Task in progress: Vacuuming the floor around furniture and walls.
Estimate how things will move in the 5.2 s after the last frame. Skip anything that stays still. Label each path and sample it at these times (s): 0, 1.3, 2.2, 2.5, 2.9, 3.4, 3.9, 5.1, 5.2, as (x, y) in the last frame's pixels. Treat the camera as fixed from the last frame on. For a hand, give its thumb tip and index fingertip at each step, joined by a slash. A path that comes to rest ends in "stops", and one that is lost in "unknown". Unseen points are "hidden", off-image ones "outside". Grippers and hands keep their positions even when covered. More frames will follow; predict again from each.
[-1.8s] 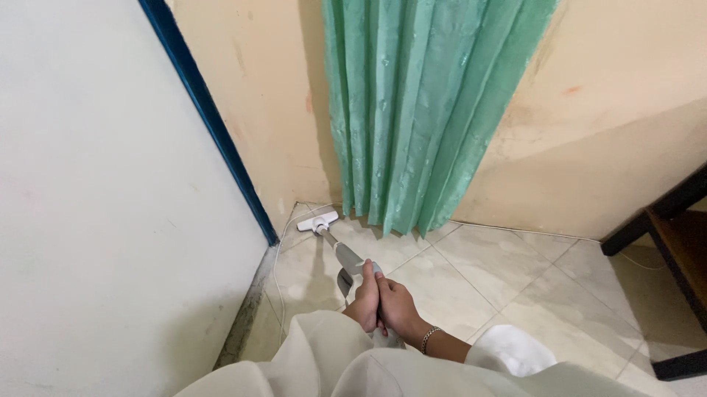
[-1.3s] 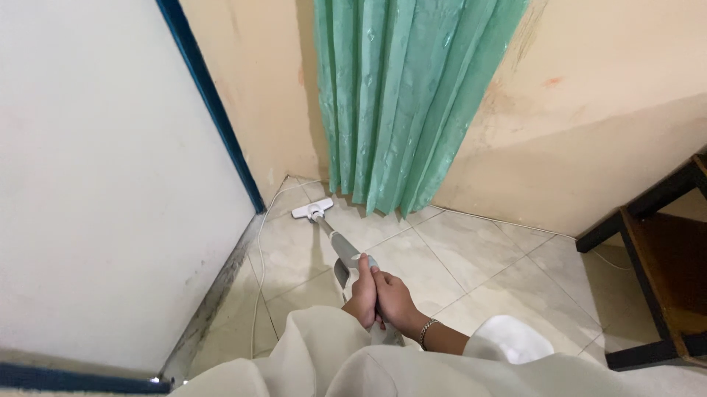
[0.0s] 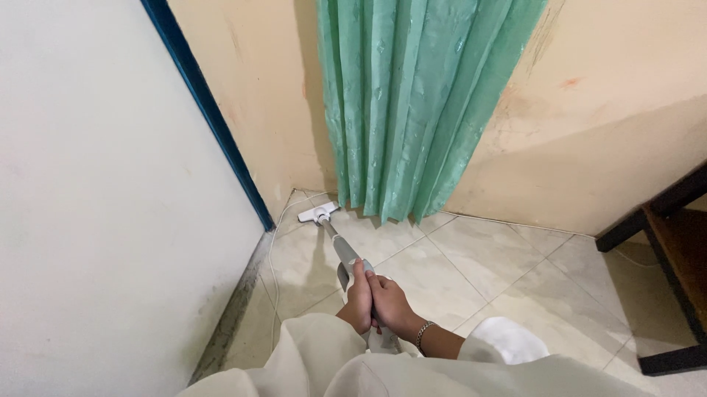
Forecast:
white and grey stick vacuum cleaner: (347, 256) (360, 274) (364, 280) (348, 267) (319, 242) (302, 236) (301, 238) (298, 233) (298, 233)
left hand: (356, 261)/(383, 284) (373, 276)/(399, 300) (373, 283)/(396, 308) (357, 274)/(380, 293) (325, 249)/(344, 270) (309, 241)/(328, 261) (305, 243)/(322, 258) (310, 237)/(329, 261) (310, 237)/(328, 262)
right hand: (370, 271)/(360, 289) (389, 291)/(378, 313) (390, 301)/(381, 320) (371, 289)/(363, 308) (332, 261)/(323, 280) (314, 252)/(306, 272) (312, 253)/(305, 269) (316, 248)/(304, 271) (315, 248)/(303, 270)

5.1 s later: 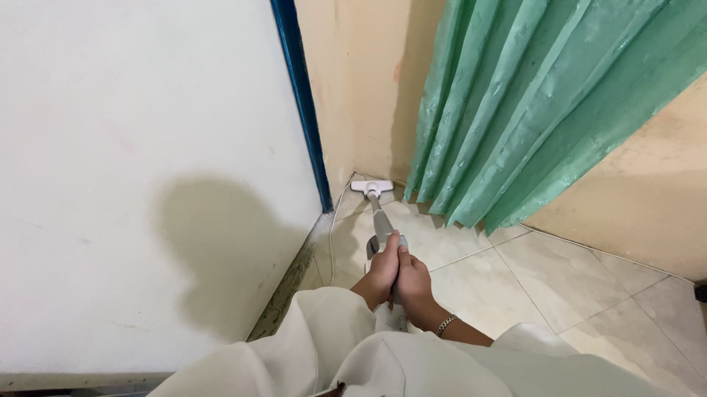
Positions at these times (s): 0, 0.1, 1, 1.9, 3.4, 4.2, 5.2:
left hand: (394, 232)/(406, 259) (393, 232)/(404, 259) (392, 234)/(408, 259) (391, 235)/(411, 256) (399, 236)/(430, 268) (395, 233)/(426, 260) (402, 237)/(425, 268)
right hand: (404, 246)/(387, 268) (403, 245)/(386, 266) (404, 245)/(392, 268) (403, 245)/(393, 268) (408, 248)/(400, 278) (410, 244)/(398, 272) (419, 256)/(405, 283)

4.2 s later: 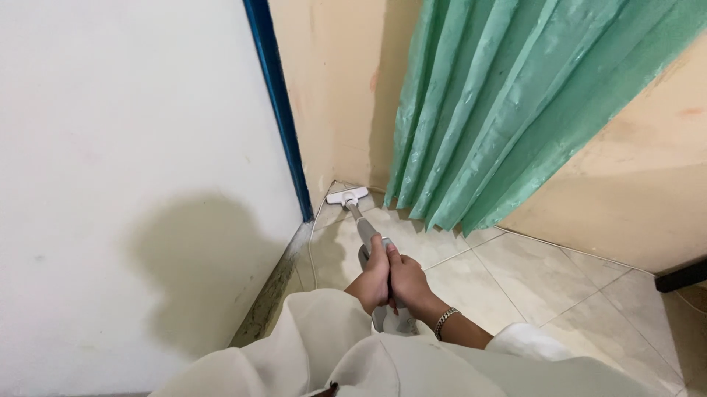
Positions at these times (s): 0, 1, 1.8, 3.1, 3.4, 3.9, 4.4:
white and grey stick vacuum cleaner: (367, 232) (371, 240) (366, 239) (388, 252) (414, 272) (508, 288) (515, 287)
left hand: (378, 234)/(410, 261) (385, 239)/(409, 269) (375, 241)/(406, 269) (404, 244)/(425, 284) (432, 253)/(454, 298) (487, 256)/(510, 310) (499, 265)/(520, 316)
right hand: (392, 244)/(381, 272) (400, 256)/(388, 283) (385, 265)/(383, 277) (421, 266)/(411, 285) (455, 285)/(443, 314) (519, 307)/(510, 329) (526, 302)/(520, 315)

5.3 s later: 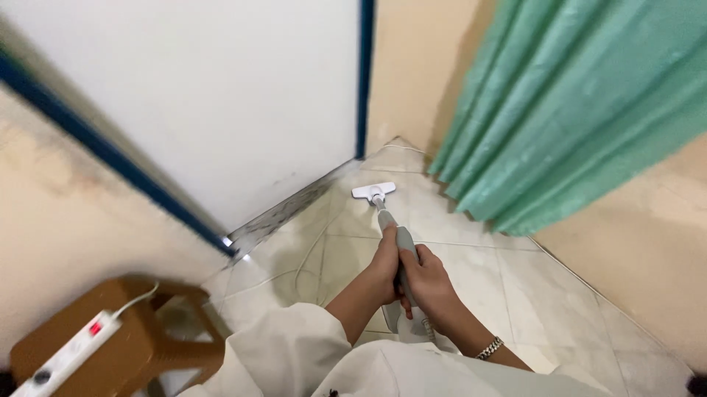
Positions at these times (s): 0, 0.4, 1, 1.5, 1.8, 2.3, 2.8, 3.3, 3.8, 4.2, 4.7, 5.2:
white and grey stick vacuum cleaner: (397, 232) (337, 262) (320, 335) outside outside outside outside outside outside outside outside outside
left hand: (392, 222)/(420, 254) (337, 255)/(365, 282) (327, 317)/(359, 345) outside outside outside outside outside outside outside outside outside
right hand: (401, 250)/(400, 268) (340, 287)/(343, 308) (323, 387)/outside outside outside outside outside outside outside outside outside outside

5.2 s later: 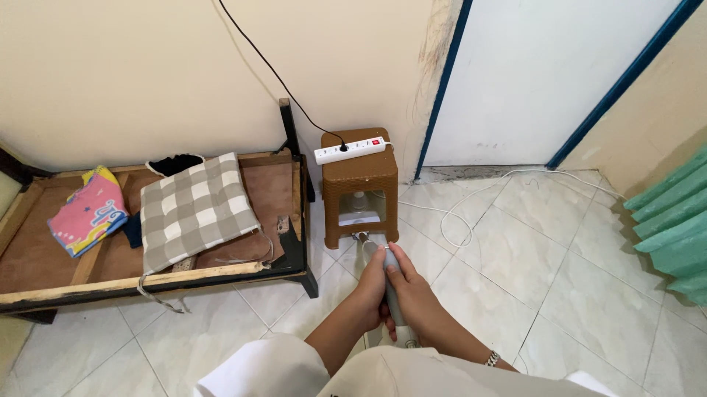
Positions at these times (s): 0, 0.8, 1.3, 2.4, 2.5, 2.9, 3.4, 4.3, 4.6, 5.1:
left hand: (378, 248)/(406, 276) (381, 243)/(406, 281) (377, 247)/(404, 277) (390, 240)/(423, 282) (389, 240)/(420, 282) (385, 245)/(418, 292) (385, 254)/(408, 291) (391, 242)/(422, 286) (386, 241)/(416, 282) (383, 246)/(412, 288)
right hand: (391, 267)/(390, 245) (393, 269)/(393, 244) (390, 271)/(390, 246) (404, 269)/(402, 245) (403, 267)/(398, 244) (400, 274)/(394, 249) (400, 279)/(393, 255) (399, 270)/(404, 248) (395, 268)/(398, 245) (391, 274)/(393, 250)

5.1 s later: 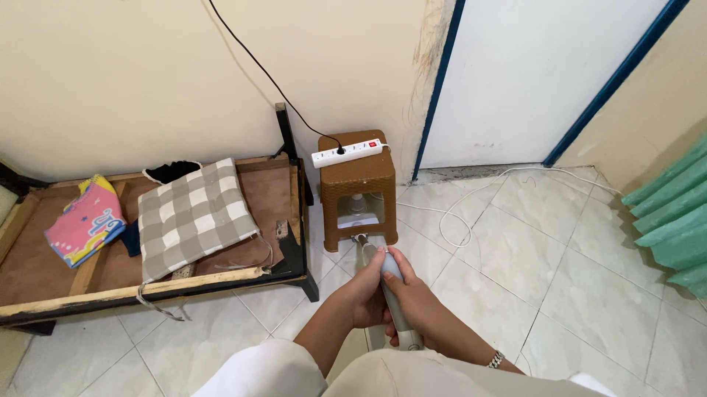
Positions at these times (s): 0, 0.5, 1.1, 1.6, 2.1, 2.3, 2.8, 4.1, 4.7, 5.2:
left hand: (380, 246)/(410, 287) (387, 250)/(416, 296) (391, 252)/(416, 296) (389, 254)/(417, 298) (392, 257)/(417, 297) (395, 254)/(421, 299) (392, 251)/(415, 299) (392, 254)/(416, 293) stops
right hand: (388, 274)/(390, 250) (393, 281)/(397, 255) (393, 279)/(400, 255) (393, 282)/(396, 256) (397, 284)/(400, 261) (404, 285)/(407, 258) (397, 282)/(398, 257) (397, 281)/(398, 257) (398, 279)/(395, 257) (399, 284)/(394, 261)

